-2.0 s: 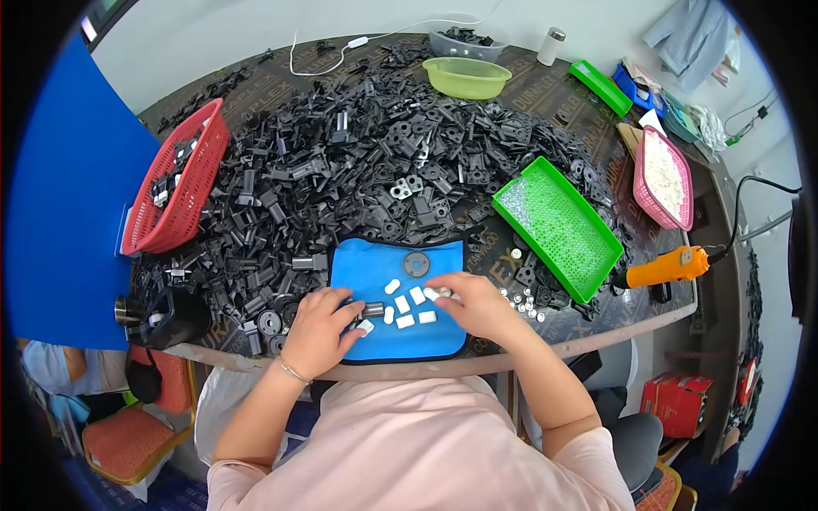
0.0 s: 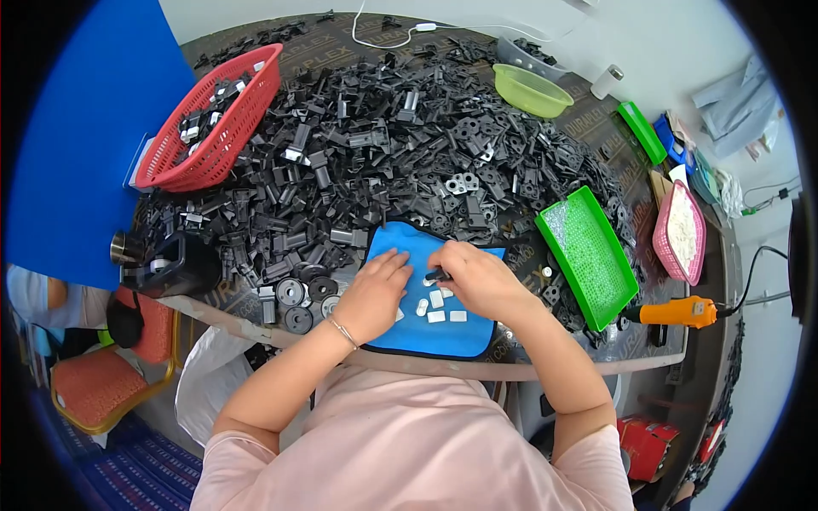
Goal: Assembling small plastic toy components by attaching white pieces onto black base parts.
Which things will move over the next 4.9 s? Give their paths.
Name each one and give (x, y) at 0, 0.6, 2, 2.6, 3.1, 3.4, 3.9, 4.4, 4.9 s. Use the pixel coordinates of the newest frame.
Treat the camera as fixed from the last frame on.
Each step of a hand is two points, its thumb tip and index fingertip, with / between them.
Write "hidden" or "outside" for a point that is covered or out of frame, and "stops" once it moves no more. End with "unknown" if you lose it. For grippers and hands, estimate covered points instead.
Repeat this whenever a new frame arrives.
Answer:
black three-pronged base part: (437, 275) hidden hidden hidden (427, 255) stops
black three-pronged base part: hidden hidden (449, 254) (459, 274) (428, 273) (469, 279) (426, 280) (383, 282) (386, 291)
small white cap: hidden hidden hidden hidden (469, 286) (453, 287) (426, 289) (399, 291) (410, 302)
left hand: (402, 294)/(407, 269) (402, 318)/(398, 305) (435, 278)/(440, 221) (448, 287)/(450, 255) (426, 283)/(435, 261) (458, 287)/(476, 274) (467, 292)/(486, 277) (375, 280)/(368, 265) (359, 249)/(363, 233)
right hand: (442, 283)/(436, 261) (435, 282)/(429, 267) (471, 256)/(476, 241) (472, 282)/(477, 264) (479, 287)/(487, 265) (477, 300)/(483, 274) (488, 296)/(492, 272) (463, 273)/(460, 254) (437, 270)/(434, 253)

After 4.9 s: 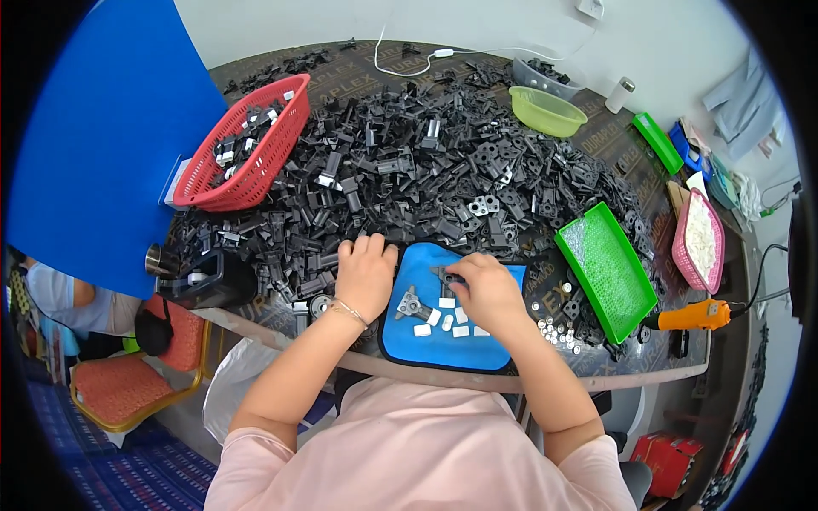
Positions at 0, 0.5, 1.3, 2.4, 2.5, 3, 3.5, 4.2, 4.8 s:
black three-pronged base part: hidden hidden (416, 269) (472, 292) (475, 290) (478, 295) (482, 307) (472, 311) hidden
black plastic half shell: hidden (506, 231) (494, 210) (474, 292) (478, 290) (481, 295) (485, 307) (475, 311) hidden
left hand: (387, 268)/(391, 254) (377, 256)/(381, 245) (414, 281)/(412, 243) (457, 275)/(469, 269) (452, 270)/(467, 266) (457, 276)/(475, 272) (478, 312)/(480, 286) (469, 317)/(478, 300) (485, 332)/(497, 318)
right hand: (458, 287)/(455, 271) (497, 236)/(505, 219) (502, 231)/(505, 206) (483, 313)/(490, 285) (487, 313)/(495, 285) (492, 313)/(496, 287) (493, 318)/(499, 308) (489, 328)/(489, 312) (512, 323)/(514, 303)

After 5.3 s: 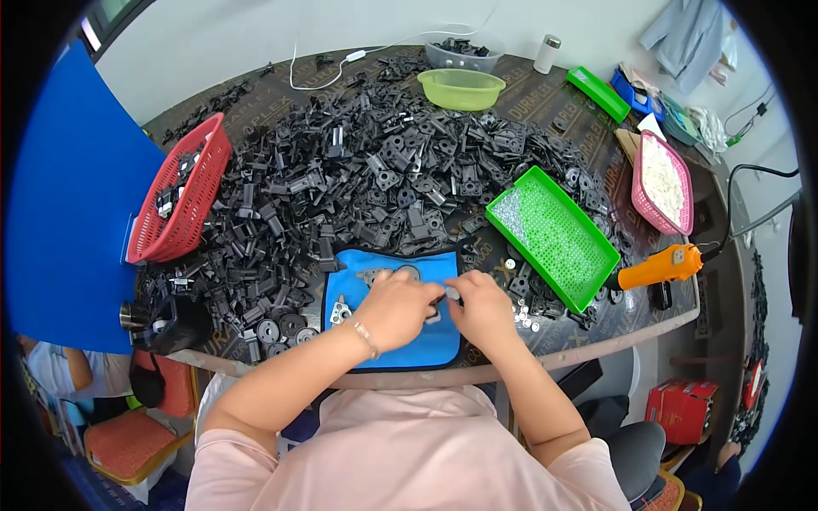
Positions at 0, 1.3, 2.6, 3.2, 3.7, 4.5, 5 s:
black three-pronged base part: hidden (334, 284) (411, 294) (414, 302) (393, 289) (431, 307) (435, 303)
black plastic half shell: hidden (424, 245) (415, 294) (414, 302) (393, 289) (431, 307) hidden
left hand: (429, 312)/(437, 297) (313, 273)/(334, 264) (402, 294)/(410, 278) (407, 303)/(415, 286) (393, 296)/(392, 277) (427, 318)/(439, 300) (427, 317)/(437, 305)
right hand: (450, 304)/(448, 282) (434, 238)/(448, 226) (430, 297)/(433, 280) (452, 313)/(455, 301) (468, 294)/(470, 283) (432, 319)/(433, 287) (446, 323)/(446, 293)

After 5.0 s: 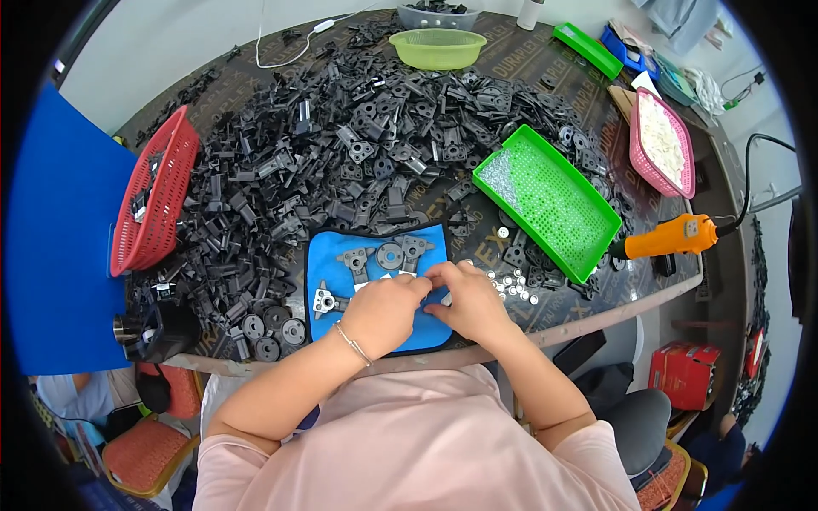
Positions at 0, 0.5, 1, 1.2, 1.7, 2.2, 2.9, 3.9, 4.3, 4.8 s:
black three-pronged base part: (422, 289) (426, 284) (430, 279) (442, 270) stops
black three-pronged base part: hidden hidden hidden hidden hidden hidden (261, 282) (340, 300) (353, 302) (365, 306)
black plastic half shell: hidden hidden hidden hidden hidden hidden (393, 206) (340, 300) (353, 302) (365, 306)
left hand: (413, 306)/(423, 291) (422, 308)/(425, 298) (375, 267)/(371, 236) (329, 270)/(330, 251) (301, 326)/(295, 304) (278, 321)/(271, 307) (261, 289)/(248, 276) (295, 290)/(322, 270) (336, 313)/(335, 282) (357, 321)/(347, 291)
right hand: (435, 309)/(432, 277) (429, 311)/(428, 289) (433, 303)/(448, 292) (447, 289)/(469, 273) (411, 341)/(412, 318) (420, 321)/(415, 304) (405, 208)/(396, 198) (359, 289)/(366, 274) (368, 298)/(381, 282) (382, 303)/(396, 287)

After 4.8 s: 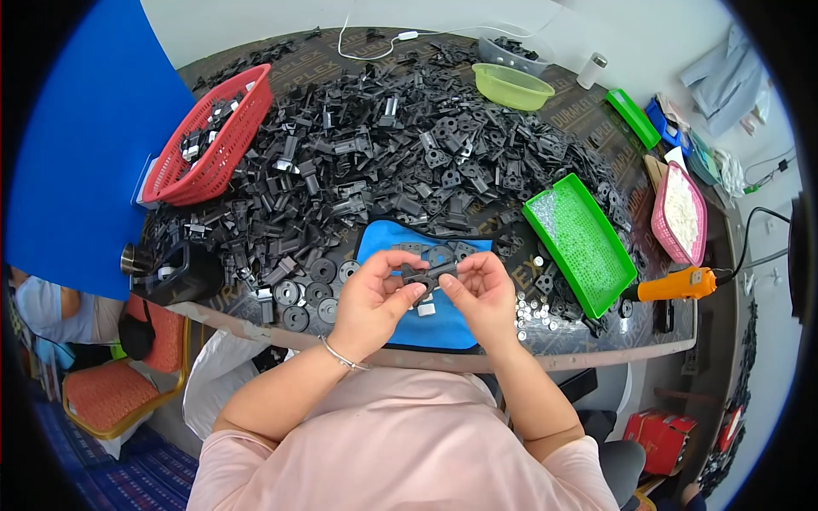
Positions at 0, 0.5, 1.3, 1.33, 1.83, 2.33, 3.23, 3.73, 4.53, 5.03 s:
black three-pronged base part: (428, 277) (429, 295) (411, 290) (412, 291) (445, 299) (451, 300) (462, 301) (458, 292) stops
black plastic half shell: (428, 277) (434, 293) (417, 288) (418, 289) (451, 296) hidden hidden hidden hidden hidden
small white cap: hidden hidden (461, 298) (461, 299) hidden hidden (467, 315) stops
left hand: (419, 289)/(417, 258) (428, 308)/(433, 280) (416, 300)/(423, 279) (418, 299)/(424, 279) (449, 302)/(458, 288) (450, 308)/(460, 296) (457, 303)/(463, 281) (428, 262)/(432, 248) (387, 238)/(390, 225) (394, 275)/(413, 252)
right hand: (443, 278)/(457, 267) (452, 302)/(457, 290) (460, 308)/(466, 288) (458, 309)/(465, 290) (450, 306)/(466, 291) (458, 310)/(467, 286) (492, 259)/(499, 246) (478, 280)/(484, 254) (449, 260)/(443, 237) (445, 272)/(442, 253)

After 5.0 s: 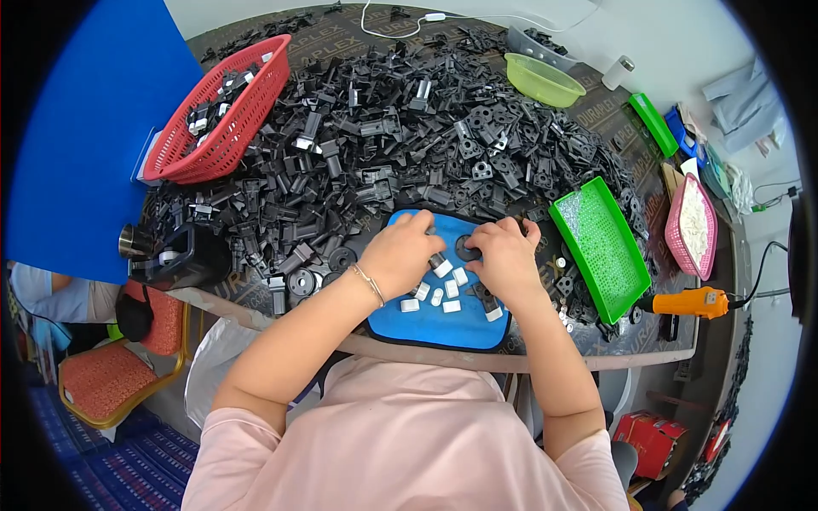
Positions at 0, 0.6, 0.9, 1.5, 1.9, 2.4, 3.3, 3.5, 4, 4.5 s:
left hand: (422, 268)/(443, 245) (447, 252)/(445, 239) (451, 246)/(447, 226) (455, 266)/(439, 243) (466, 266)/(451, 241) (465, 279)/(453, 239) (465, 290)/(458, 246) (464, 273)/(453, 226) (455, 249)/(444, 225) (434, 200)/(438, 191)
right hand: (474, 268)/(473, 249) (507, 239)/(510, 230) (510, 234)/(499, 225) (523, 233)/(499, 225) (516, 216)/(503, 209) (479, 205)/(482, 182) (500, 189)/(484, 183) (508, 194)/(496, 179) (495, 216)/(490, 181) (534, 219)/(542, 206)

